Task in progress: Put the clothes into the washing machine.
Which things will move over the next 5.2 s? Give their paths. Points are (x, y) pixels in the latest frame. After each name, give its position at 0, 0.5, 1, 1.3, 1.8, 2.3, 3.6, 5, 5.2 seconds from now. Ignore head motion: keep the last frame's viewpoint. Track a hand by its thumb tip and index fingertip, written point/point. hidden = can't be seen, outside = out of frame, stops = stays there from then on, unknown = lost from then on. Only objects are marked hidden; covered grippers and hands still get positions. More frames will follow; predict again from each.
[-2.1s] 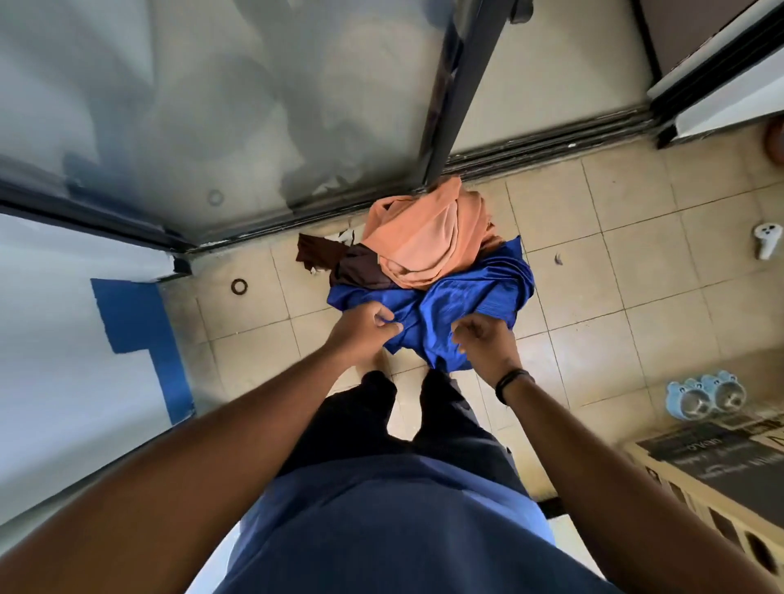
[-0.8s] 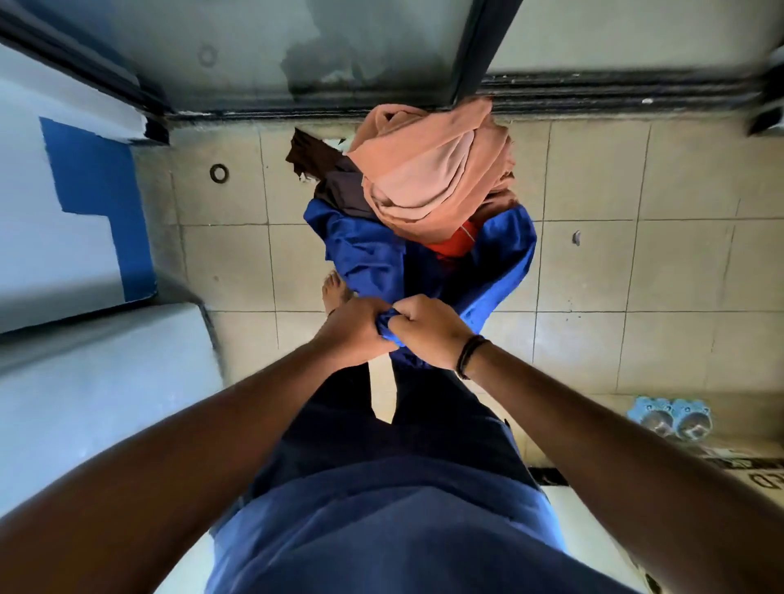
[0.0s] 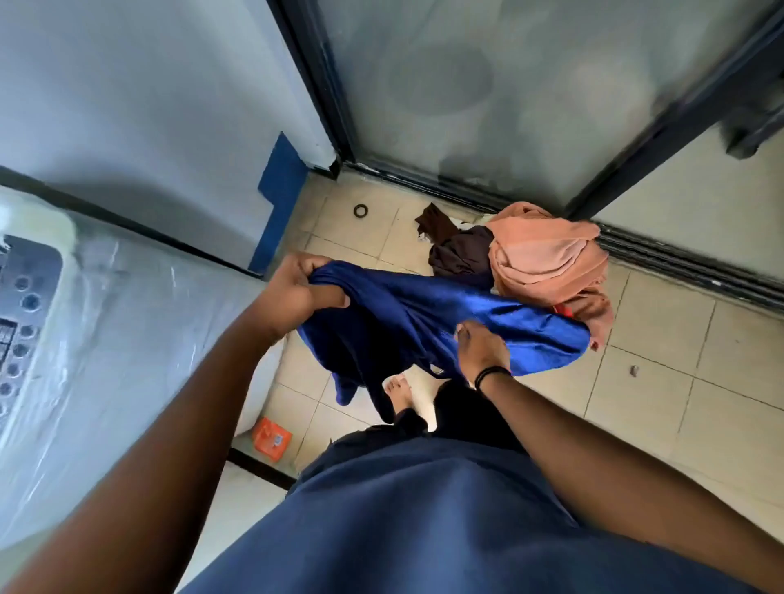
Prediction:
blue curtain with metal eyelets: (416, 321) (367, 346) (456, 316) (500, 349) (490, 328) (465, 336) (442, 347) (437, 341) (412, 322)
left hand: (346, 305)/(346, 297) (349, 337)/(352, 320) (413, 267)/(400, 231) (497, 392)/(482, 371) (471, 334)/(465, 330) (448, 255)/(451, 283) (443, 293)/(446, 308) (426, 292)/(413, 276) (388, 255)/(425, 258)
right hand: (459, 332)/(456, 342) (408, 324)/(405, 338) (537, 283)/(538, 279) (534, 292)/(549, 301) (517, 255)/(508, 243) (491, 307)/(511, 278) (436, 386)/(445, 276) (427, 296)/(437, 234) (425, 379)/(394, 260)

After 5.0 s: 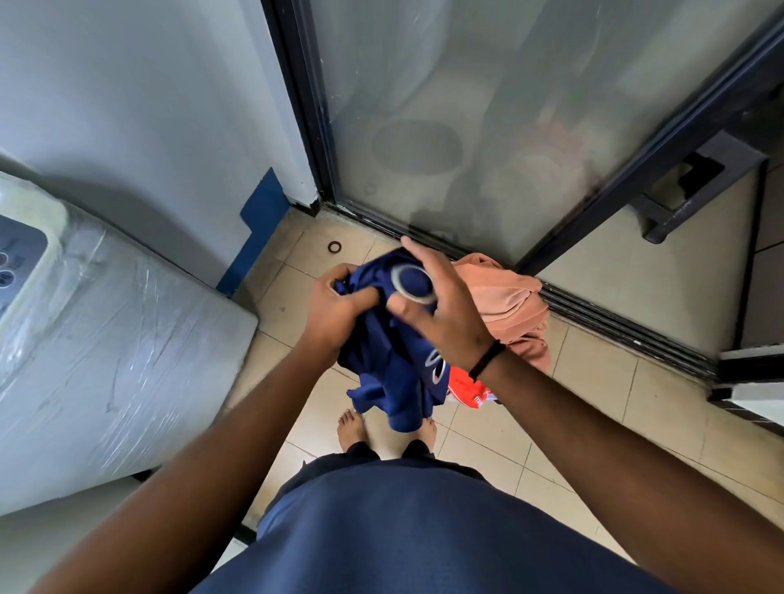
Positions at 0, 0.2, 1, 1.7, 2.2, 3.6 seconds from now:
blue curtain with metal eyelets: (392, 340) (372, 326) (437, 357) (384, 329) (416, 341) (395, 336)
left hand: (385, 295)/(376, 286) (358, 263)/(387, 271) (438, 388)/(437, 276) (365, 277)/(381, 292) (402, 285)/(380, 295) (373, 287)/(371, 302)
right hand: (386, 293)/(398, 251) (379, 370)/(362, 264) (430, 290)/(412, 295) (381, 359)/(402, 265) (449, 276)/(447, 275) (411, 305)/(429, 327)

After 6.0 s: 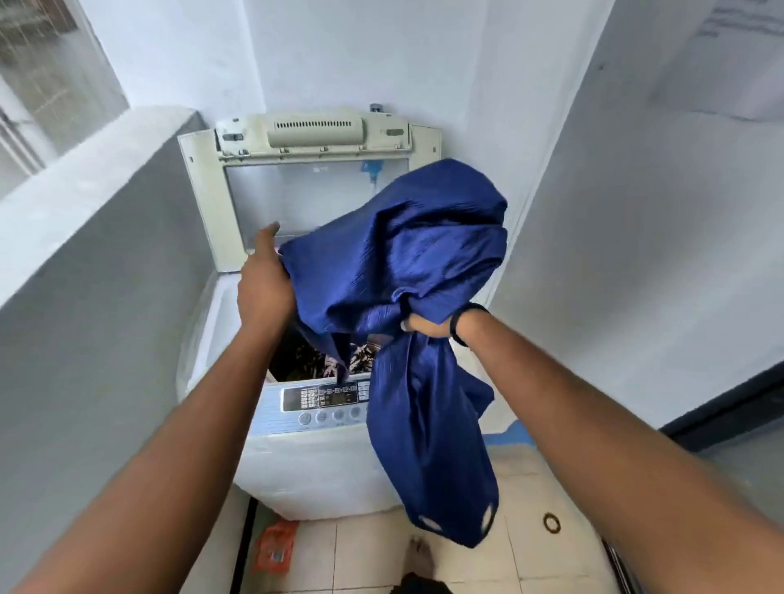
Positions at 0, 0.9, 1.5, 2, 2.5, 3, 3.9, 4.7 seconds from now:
blue curtain with metal eyelets: (410, 300) (384, 382) (358, 383) (312, 380) (315, 333) (324, 340) (340, 382) (350, 387)
left hand: (288, 259)/(276, 227) (354, 332)/(334, 352) (340, 359)/(311, 327) (275, 307)/(271, 293) (272, 294)/(265, 283) (283, 372)/(279, 377) (321, 361)/(312, 356) (334, 374)/(326, 335)
right hand: (408, 312)/(411, 314) (357, 288)/(368, 293) (361, 311)/(372, 306) (361, 378)/(364, 366) (380, 252)/(369, 247) (365, 346)/(365, 353) (350, 368)/(361, 366) (342, 373)/(350, 341)

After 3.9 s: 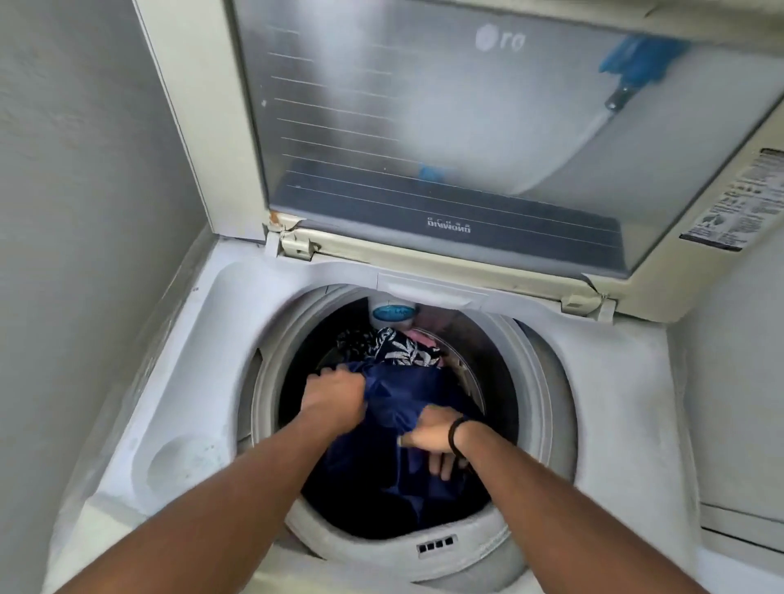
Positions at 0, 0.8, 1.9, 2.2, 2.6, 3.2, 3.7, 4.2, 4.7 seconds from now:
blue curtain with metal eyelets: (386, 435) (400, 426) (406, 430) (406, 430) (406, 430) hidden hidden hidden hidden
left hand: (365, 401)/(356, 380) (382, 404)/(386, 335) (332, 508)/(334, 491) outside outside unknown
right hand: (409, 435)/(426, 426) (394, 406)/(419, 349) (519, 533)/(507, 538) outside outside unknown

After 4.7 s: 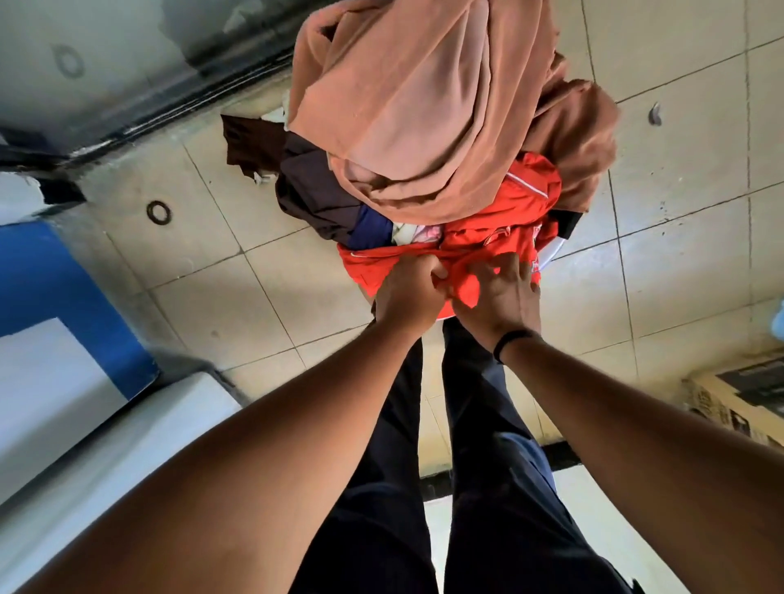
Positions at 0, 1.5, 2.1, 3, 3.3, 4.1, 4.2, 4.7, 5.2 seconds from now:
red sweatshirt with white trim: (459, 251) (414, 292) (395, 373) outside outside outside outside outside outside
left hand: (448, 283)/(445, 278) (403, 370)/(387, 388) outside unknown
right hand: (455, 296)/(474, 276) (483, 225)/(504, 215) unknown

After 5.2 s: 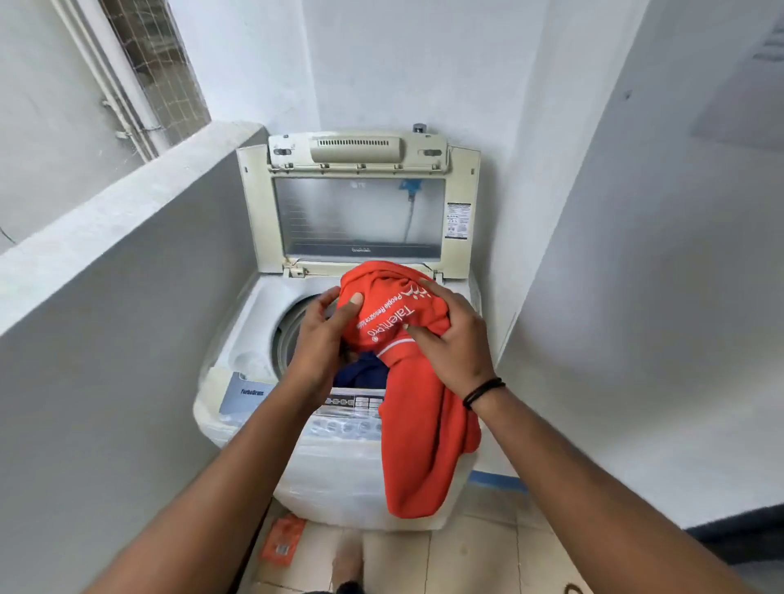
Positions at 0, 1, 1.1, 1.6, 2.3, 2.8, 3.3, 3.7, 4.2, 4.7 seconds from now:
red sweatshirt with white trim: (404, 361) (349, 354) (352, 364) (363, 383) (364, 383) (358, 375) (366, 367) stops
left hand: (363, 296)/(353, 294) (325, 328)/(324, 317) (325, 341)/(330, 333) (350, 374)/(347, 363) (354, 371)/(345, 341) (369, 374)/(361, 355) (328, 351)/(327, 345) (333, 365)/(330, 367) (356, 351)/(355, 362) (501, 553)/(495, 561)
right hand: (407, 328)/(421, 282) (393, 338)/(390, 340) (397, 349)/(394, 353) (384, 331)/(382, 332) (372, 368)/(378, 337) (370, 377)/(373, 350) (399, 346)/(397, 348) (402, 356)/(400, 360) (466, 400)/(457, 402) outside

